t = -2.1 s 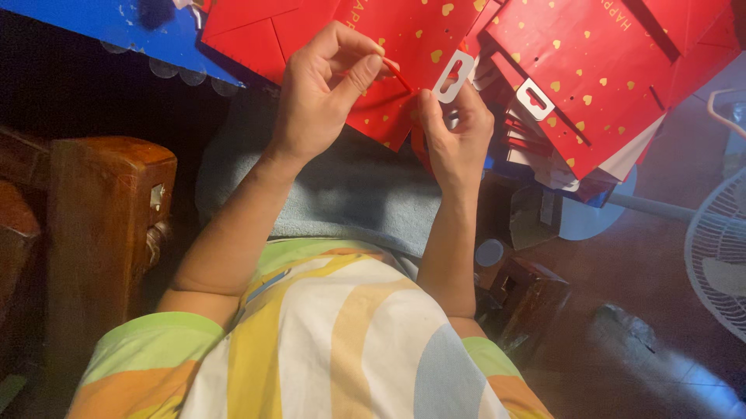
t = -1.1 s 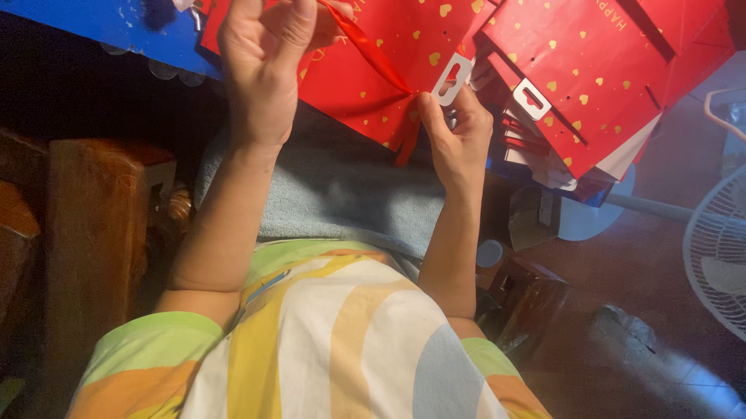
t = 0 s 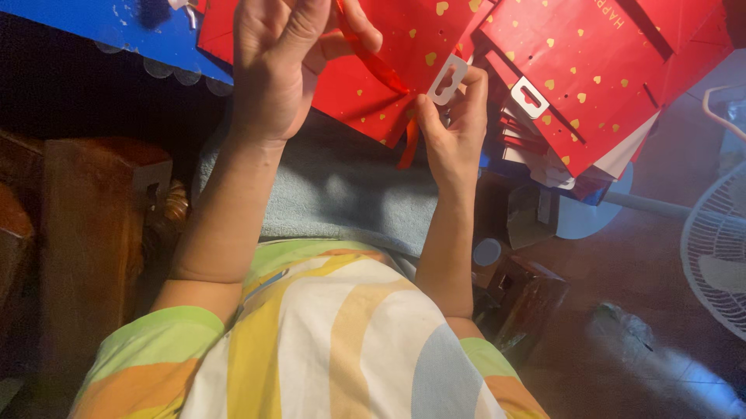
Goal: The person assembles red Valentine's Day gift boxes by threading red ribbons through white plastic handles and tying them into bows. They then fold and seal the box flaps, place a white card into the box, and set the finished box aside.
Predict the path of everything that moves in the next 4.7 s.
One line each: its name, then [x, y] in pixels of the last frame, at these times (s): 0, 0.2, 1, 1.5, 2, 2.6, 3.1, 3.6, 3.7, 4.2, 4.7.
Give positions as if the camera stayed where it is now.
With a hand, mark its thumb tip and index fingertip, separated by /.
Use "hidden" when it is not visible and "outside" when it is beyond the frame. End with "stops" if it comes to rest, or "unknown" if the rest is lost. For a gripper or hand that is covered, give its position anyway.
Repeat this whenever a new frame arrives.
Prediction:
red gift bag with gold hearts: [352, 47] [349, 44] [347, 41] [342, 50] [325, 46] stops
red satin ribbon: [367, 52] [369, 51] [373, 47] [364, 80] [370, 87] [389, 89] [397, 88] [398, 26] [389, 33] [389, 47] [376, 42]
left hand: outside/[340, 2] outside/[350, 9] outside/[362, 5] outside [407, 27]/[400, 15] [417, 21]/[409, 17] [423, 20]/[417, 14] [432, 34]/[413, 10] [420, 55]/[407, 16] [397, 93]/[394, 77] [398, 79]/[408, 54]
right hand: [420, 94]/[448, 69] [420, 97]/[456, 50] [403, 94]/[412, 87] [414, 92]/[426, 71] [459, 78]/[480, 37] [435, 49]/[440, 19] [435, 40]/[441, 11] [439, 41]/[440, 17] [437, 41]/[439, 18] [441, 42]/[437, 25] [436, 41]/[435, 25]

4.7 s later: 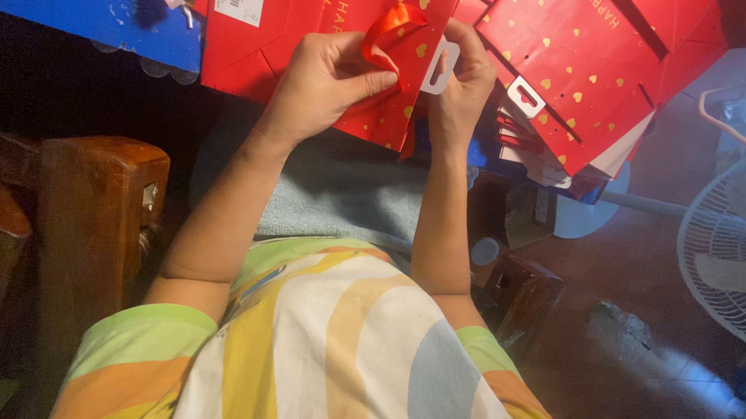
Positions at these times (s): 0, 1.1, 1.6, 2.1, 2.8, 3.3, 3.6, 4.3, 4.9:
red satin ribbon: [373, 41] [377, 32] [381, 31] [381, 17] [373, 23] [369, 54] [384, 49] [386, 54] [378, 60]
left hand: [394, 78]/[405, 53] [375, 55]/[385, 58] [367, 38]/[376, 41] [364, 21]/[377, 30] [359, 13]/[375, 15] [366, 28]/outside [387, 75]/[390, 14] [393, 98]/[395, 80] [395, 97]/[375, 70]
right hand: [433, 40]/[432, 24] [472, 32]/[462, 29] [490, 32]/[481, 28] [485, 31]/[476, 19] [459, 34]/[453, 33] [469, 30]/[461, 35] [466, 31]/[458, 32] [433, 83]/[457, 42] [422, 84]/[421, 69]

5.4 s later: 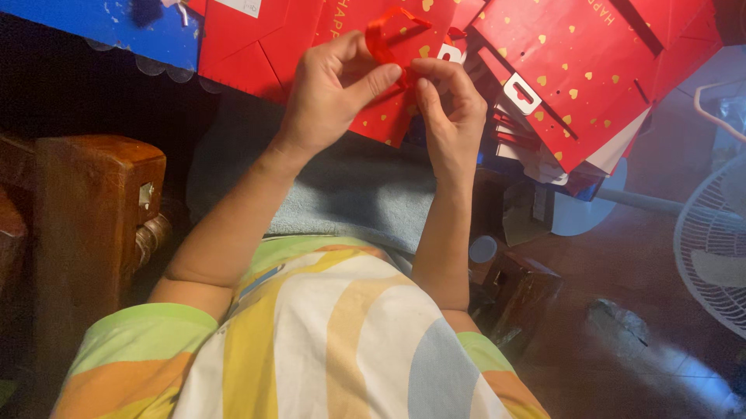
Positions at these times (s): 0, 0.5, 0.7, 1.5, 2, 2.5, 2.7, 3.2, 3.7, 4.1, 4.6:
red gift bag with gold hearts: [331, 42] [330, 42] [330, 42] [324, 41] [320, 43] [318, 40] [318, 40] [347, 40] [361, 37] [369, 28] [372, 31]
red satin ribbon: [374, 35] [350, 22] [347, 22] [340, 22] [318, 15] [318, 5] [316, 10] [342, 58] stops
left hand: [396, 67]/[399, 52] [361, 30]/[366, 17] [355, 29]/[362, 14] [325, 10]/outside [333, 12]/[351, 18] [326, 9]/[372, 50] [347, 15]/outside [429, 147]/[432, 91] [415, 127]/[430, 83] [415, 125]/[423, 102] [415, 136]/[431, 108]
right hand: [420, 79]/[415, 65] [421, 80]/[414, 69] [424, 81]/[416, 70] [476, 73]/[500, 30] [444, 43]/[457, 7] [427, 20]/outside [422, 24]/[429, 11] [434, 67]/[443, 48] [436, 90]/[442, 82] [449, 96]/[454, 93] [451, 109]/[469, 84]

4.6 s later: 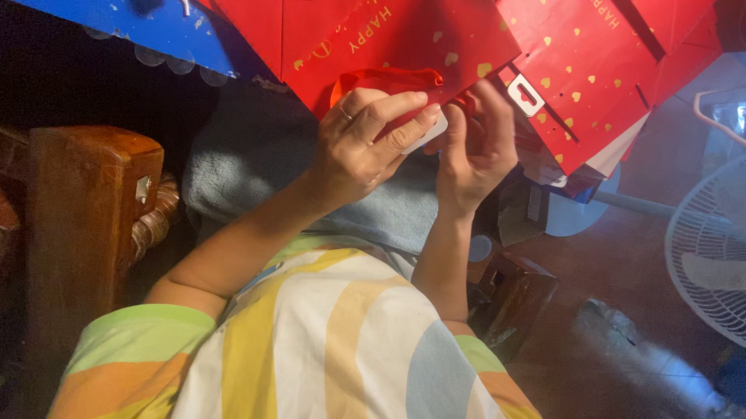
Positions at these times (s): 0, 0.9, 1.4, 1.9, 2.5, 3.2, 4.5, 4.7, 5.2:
red gift bag with gold hearts: [379, 28] [373, 22] [369, 18] [372, 20] [372, 22] [375, 24] [394, 29] [401, 33] [433, 65]
red satin ribbon: [464, 105] [466, 104] [486, 108] [471, 101] [456, 93] [469, 97] [478, 112] [482, 128] [490, 165]
left hand: [418, 136]/[436, 108] [404, 118]/[421, 88] [405, 117]/[418, 87] [408, 122]/[419, 95] [398, 115]/[413, 93] [402, 118]/[416, 98] [418, 120]/[433, 101] [419, 123]/[436, 104] [392, 68]/[412, 38]
right hand: [455, 109]/[475, 85] [482, 106]/[483, 98] [522, 129]/[522, 123] [434, 99]/[450, 76] [466, 99]/[466, 93] [497, 106]/[493, 99] [488, 138]/[533, 99] [413, 153]/[441, 93] [507, 183]/[514, 150]

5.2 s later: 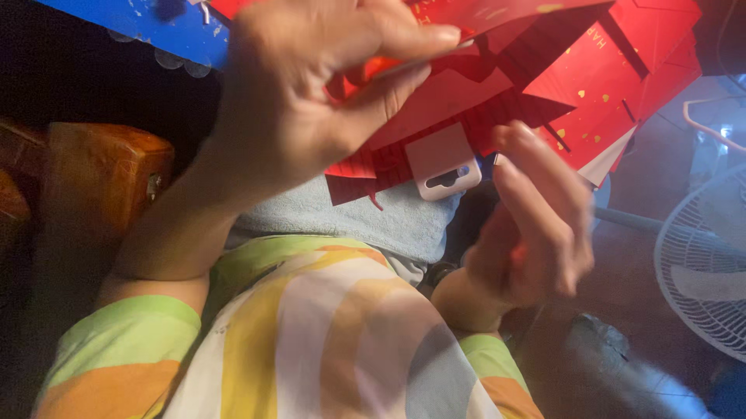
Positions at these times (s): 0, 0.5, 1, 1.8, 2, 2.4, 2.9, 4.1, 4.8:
red gift bag with gold hearts: [443, 76] [430, 90] [417, 87] [393, 98] [560, 57] [421, 35] [398, 48] [366, 64] [365, 60]
red satin ribbon: [491, 169] [500, 209] [494, 160] [566, 165] [539, 125] [491, 53] [451, 86] [433, 63] [439, 64]
left hand: [405, 77]/[425, 51] [442, 59]/[460, 42] [414, 83]/[447, 59] [495, 139]/[553, 112] [468, 129]/[509, 110] [432, 107]/[442, 88] [423, 111]/[415, 98] [418, 52]/[427, 51] [430, 100]/[416, 86]
right hand: [508, 185]/[515, 153] [465, 175]/[481, 145] [492, 167]/[515, 148] [557, 107]/[570, 106] [604, 113]/[584, 116] [459, 117]/[451, 103] [428, 134]/[430, 116] [439, 120]/[437, 120] [441, 118]/[435, 121]

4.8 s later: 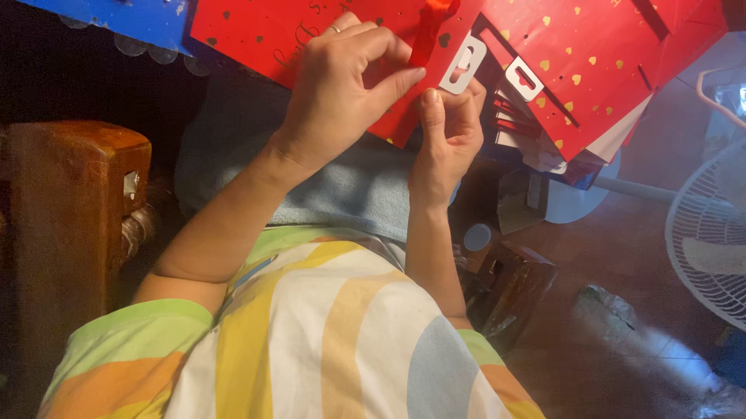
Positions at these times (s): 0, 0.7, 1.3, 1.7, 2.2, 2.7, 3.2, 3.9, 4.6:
red gift bag with gold hearts: [344, 33] [341, 30] [341, 31] [343, 28] [336, 18] [345, 22] [360, 23] [360, 22] [356, 28]
red satin ribbon: [425, 33] [404, 23] [396, 19] [388, 23] [366, 33] hidden hidden [401, 58] [401, 58]
left hand: [418, 74]/[402, 59] [402, 41]/[410, 26] [399, 40]/[403, 6] [410, 65]/[412, 35] [414, 83]/outside [408, 47]/outside [398, 46]/[383, 36] [423, 93]/[413, 38] [404, 113]/[406, 40]
right hand: [431, 93]/[426, 97] [432, 90]/[428, 101] [432, 90]/[428, 96] [434, 91]/[426, 97] [411, 92]/[429, 75] [388, 111]/[387, 106] [398, 113]/[396, 96] [441, 69]/[436, 58] [469, 81]/[458, 76]

